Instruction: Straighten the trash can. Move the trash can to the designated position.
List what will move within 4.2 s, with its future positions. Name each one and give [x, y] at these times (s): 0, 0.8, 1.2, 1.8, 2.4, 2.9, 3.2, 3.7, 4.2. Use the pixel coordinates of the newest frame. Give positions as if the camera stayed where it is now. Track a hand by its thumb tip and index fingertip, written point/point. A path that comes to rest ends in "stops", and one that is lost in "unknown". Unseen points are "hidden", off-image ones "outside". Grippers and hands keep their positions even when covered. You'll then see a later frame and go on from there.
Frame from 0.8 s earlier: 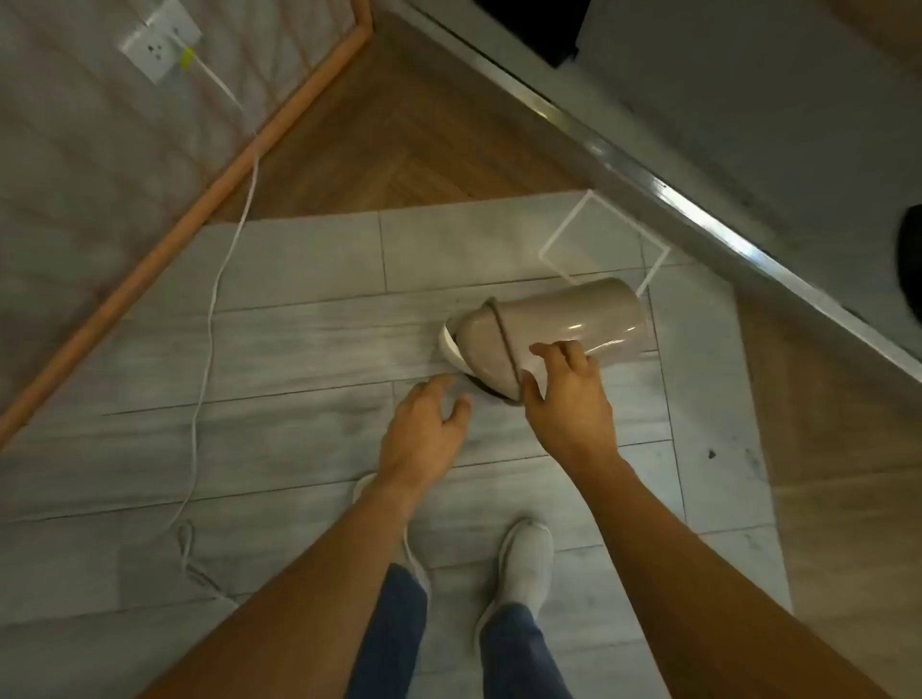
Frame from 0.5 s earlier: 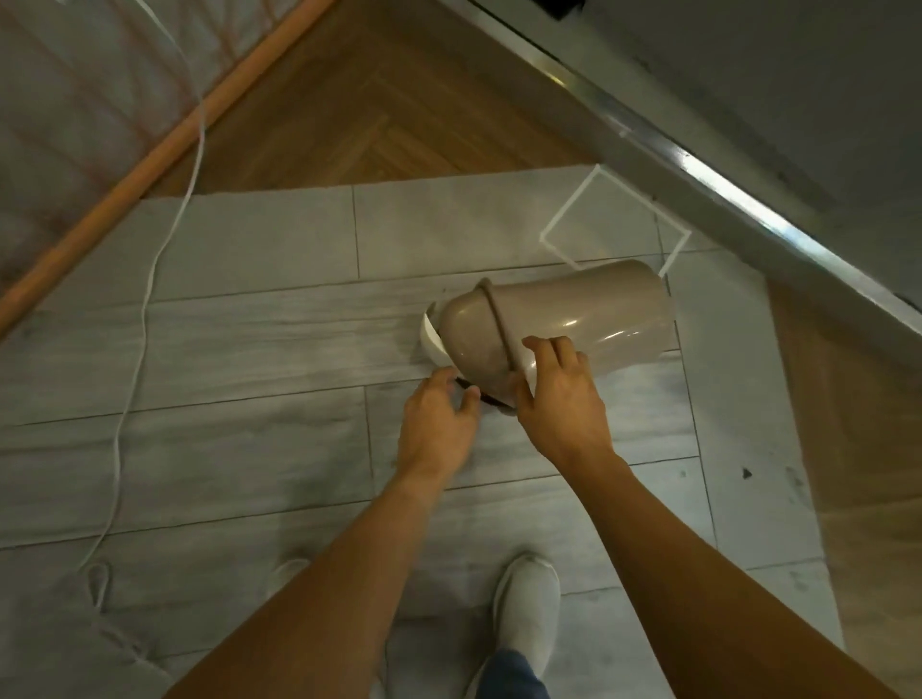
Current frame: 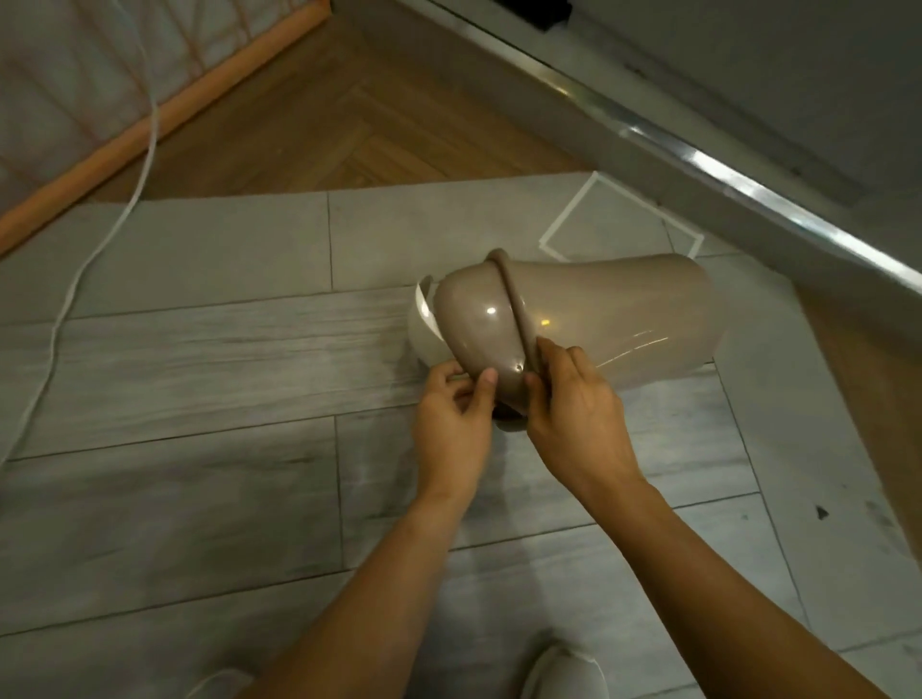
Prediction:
taupe trash can with white swing lid: [565, 329] [594, 216] [668, 221] [689, 252] [703, 251] [701, 243] [720, 209] [746, 138] [742, 138]
left hand: [489, 373]/[475, 365] [601, 184]/[571, 187] [649, 293]/[546, 117] [661, 283]/[655, 156] [674, 310]/[632, 142] [665, 292]/[645, 158] [688, 247]/[668, 121] [724, 157]/[712, 51] [719, 153]/[701, 48]
right hand: [533, 371]/[539, 337] [689, 269]/[684, 236] [780, 295]/[773, 263] [789, 319]/[775, 288] [727, 324]/[884, 274] [704, 313]/[825, 272] [729, 266]/[839, 233] [762, 172]/[869, 137] [760, 168]/[869, 135]

